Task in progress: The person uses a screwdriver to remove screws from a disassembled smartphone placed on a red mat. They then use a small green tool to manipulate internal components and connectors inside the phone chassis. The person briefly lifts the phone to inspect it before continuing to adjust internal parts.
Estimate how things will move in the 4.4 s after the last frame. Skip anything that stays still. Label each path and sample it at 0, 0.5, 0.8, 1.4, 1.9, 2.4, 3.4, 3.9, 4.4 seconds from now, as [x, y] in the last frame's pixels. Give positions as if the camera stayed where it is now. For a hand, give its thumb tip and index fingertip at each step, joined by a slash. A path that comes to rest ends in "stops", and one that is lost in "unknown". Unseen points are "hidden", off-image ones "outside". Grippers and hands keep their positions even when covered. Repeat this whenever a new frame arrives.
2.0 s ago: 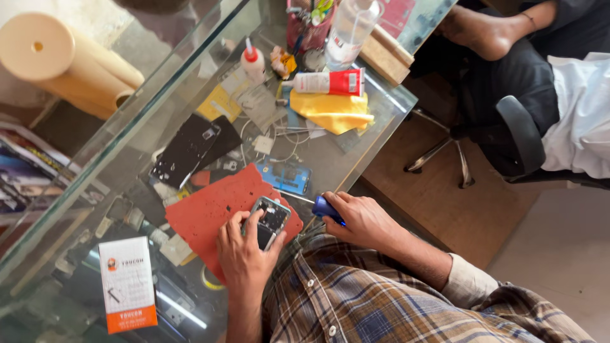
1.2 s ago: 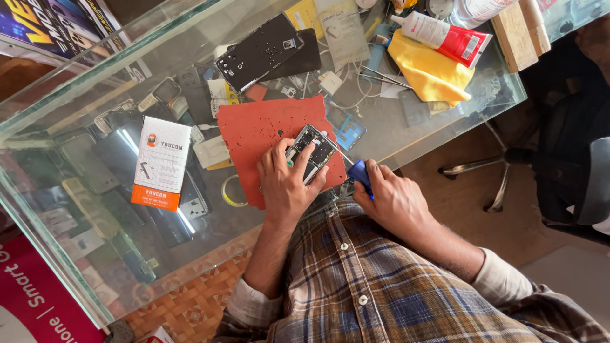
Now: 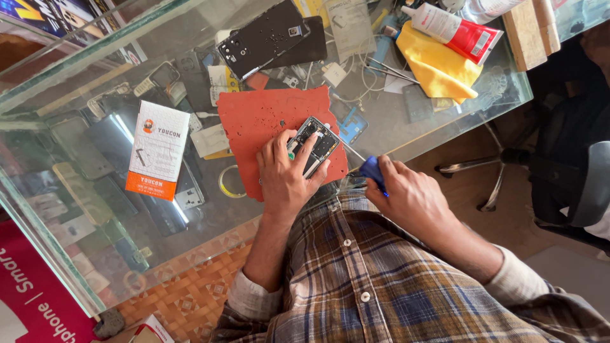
opened teal smartphone: [311, 147] [307, 141] [308, 143] [306, 149] [297, 155] [295, 153] [309, 162] [316, 154] [311, 159]
dark blue electric screwdriver: [376, 172] [373, 170] [381, 181] [368, 179] [368, 188] [377, 183] [365, 181] [362, 172] [355, 177]
left hand: [326, 161]/[313, 135] [323, 154]/[287, 117] [324, 156]/[288, 120] [323, 162]/[288, 128] [315, 185]/[262, 144] [302, 174]/[262, 143] [304, 153]/[275, 127] [311, 145]/[286, 119] [305, 151]/[282, 125]
right hand: [368, 183]/[384, 164] [367, 180]/[379, 160] [376, 190]/[387, 166] [365, 188]/[372, 162] [363, 199]/[368, 170] [370, 192]/[376, 165] [359, 192]/[365, 167] [356, 183]/[366, 156] [348, 186]/[357, 161]

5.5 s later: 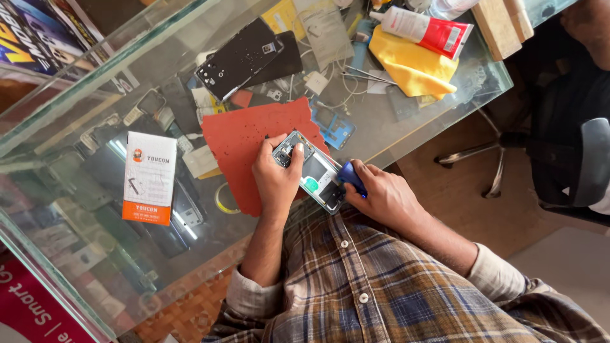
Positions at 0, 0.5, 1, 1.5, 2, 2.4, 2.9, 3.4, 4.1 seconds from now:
dark blue electric screwdriver: [353, 177] [349, 176] [346, 170] [350, 173] [350, 171] [349, 169] [345, 167] [353, 175] [375, 177]
right hand: [346, 189]/[353, 161] [344, 185]/[352, 159] [340, 180]/[346, 154] [344, 183]/[352, 157] [344, 182]/[351, 155] [343, 180]/[350, 151] [341, 179]/[347, 151] [349, 188]/[356, 161] [372, 190]/[374, 162]

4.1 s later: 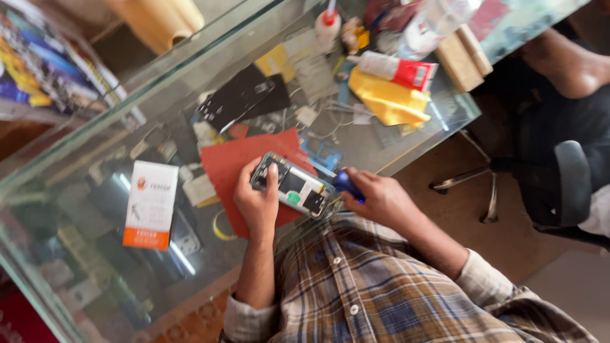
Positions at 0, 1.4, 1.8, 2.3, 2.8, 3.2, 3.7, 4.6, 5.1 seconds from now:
opened teal smartphone: [292, 186] [283, 156] [283, 156] [283, 156] [283, 156] [265, 164] [258, 163] [240, 174] [232, 170]
dark blue electric screwdriver: [349, 186] [376, 185] [375, 187] [393, 160] [348, 128] [327, 117] stops
yellow cloth: [391, 98] [391, 98] [391, 98] [391, 98] [391, 98] [391, 98] [392, 85] [307, 78] [216, 83]
red and white tube: [396, 70] [396, 70] [396, 70] [396, 70] [396, 70] [396, 70] [396, 70] [374, 77] [327, 62]
left hand: [273, 166]/[261, 160] [302, 169]/[302, 148] [299, 174]/[296, 152] [247, 142]/[250, 137] [286, 125]/[271, 100] [268, 189]/[246, 140] [267, 188]/[236, 138] [251, 194]/[222, 153] [247, 192]/[216, 148]
right hand: [345, 197]/[345, 171] [376, 195]/[357, 167] [373, 196]/[356, 168] [385, 166]/[380, 142] [341, 136]/[347, 111] [317, 124]/[321, 98] [326, 93]/[326, 83] [308, 72]/[312, 66] [278, 53]/[289, 29]

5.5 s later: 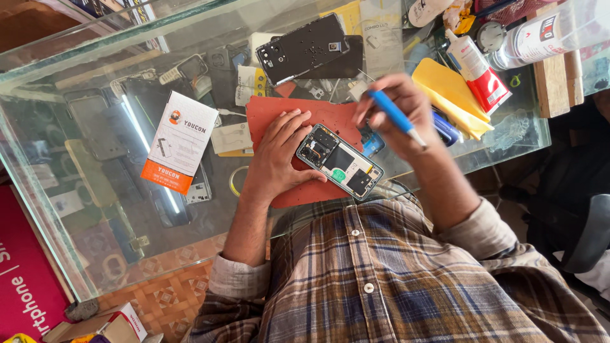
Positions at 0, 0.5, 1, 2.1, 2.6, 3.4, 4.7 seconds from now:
opened teal smartphone: [339, 162] [335, 158] [334, 158] [343, 159] [344, 157] [348, 158] [357, 153]
dark blue electric screwdriver: [440, 126] [440, 126] [440, 126] [440, 126] [440, 126] [440, 126] [433, 146]
slim light blue hand tool: [393, 112] [344, 141] [342, 142] [366, 153] [372, 160] [362, 154] [395, 124]
left hand: [327, 181]/[308, 127] [325, 177]/[309, 126] [325, 174]/[309, 125] [336, 183]/[320, 110] [337, 179]/[317, 109] [340, 180]/[322, 113] [342, 178]/[330, 114]
right hand: [374, 117]/[373, 88] [329, 141]/[332, 129] [332, 143]/[331, 132] [359, 155]/[355, 141] [361, 160]/[358, 146] [355, 155]/[353, 140] [439, 146]/[434, 133]

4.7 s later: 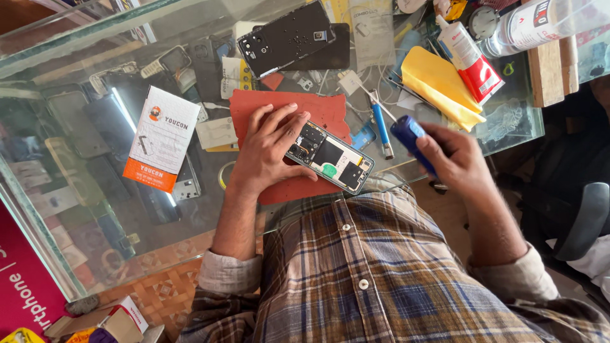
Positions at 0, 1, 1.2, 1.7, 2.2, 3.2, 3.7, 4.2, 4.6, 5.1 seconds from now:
opened teal smartphone: [329, 157] [325, 149] [325, 150] [323, 153] [322, 156] [316, 155] [314, 156] [317, 160] [329, 172] [351, 191]
dark blue electric screwdriver: [416, 143] [406, 178] [404, 180] [388, 175] [372, 175] [346, 165] [343, 164] [345, 170] [387, 198] [494, 257]
left hand: [319, 180]/[304, 113] [315, 173]/[299, 104] [315, 173]/[299, 104] [314, 176]/[298, 108] [312, 181]/[296, 112] [310, 185]/[276, 96] [309, 187]/[265, 91] [312, 190]/[269, 94] [316, 196]/[281, 105] [335, 217]/[328, 145]
right hand: [420, 144]/[416, 129] [400, 193]/[406, 158] [400, 194]/[403, 158] [382, 190]/[389, 154] [365, 186]/[374, 151] [343, 176]/[357, 139] [341, 175]/[355, 138] [341, 180]/[351, 143] [374, 206]/[387, 170] [454, 251]/[461, 213]

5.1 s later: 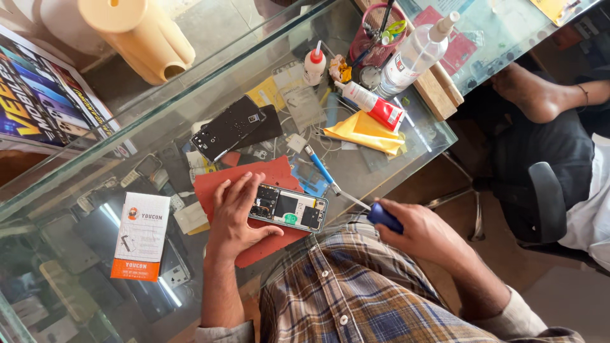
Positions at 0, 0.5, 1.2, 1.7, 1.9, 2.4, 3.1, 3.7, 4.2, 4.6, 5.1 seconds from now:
opened teal smartphone: [286, 208] [295, 221] [286, 208] [258, 204] [252, 202] [255, 202] [255, 214] [236, 195] [268, 191] [278, 164] [276, 154]
dark blue electric screwdriver: [386, 218] [345, 194] [329, 152] [279, 154] stops
small SIM card tray: [254, 118] [254, 118] [254, 118] [254, 118] [253, 112] [286, 138] [208, 203] [213, 199] [260, 195] [263, 191] [291, 193]
left hand: [282, 234]/[255, 177] [299, 242]/[258, 205] [286, 224]/[244, 202] [220, 195]/[211, 187] [213, 193]/[204, 184] [219, 193]/[211, 183] [193, 209]/[187, 195] [188, 207]/[186, 198] [208, 209]/[202, 194] [219, 206]/[213, 196] [252, 212]/[248, 197]
right hand: [380, 231]/[378, 200] [336, 197]/[341, 170] [332, 156]/[344, 136] [243, 123]/[236, 106] [227, 113]/[222, 101] [246, 143]/[248, 137] [265, 235]/[239, 194] [253, 202]/[230, 184] [272, 197]/[265, 180] [283, 158]/[274, 145] [277, 148]/[263, 135]

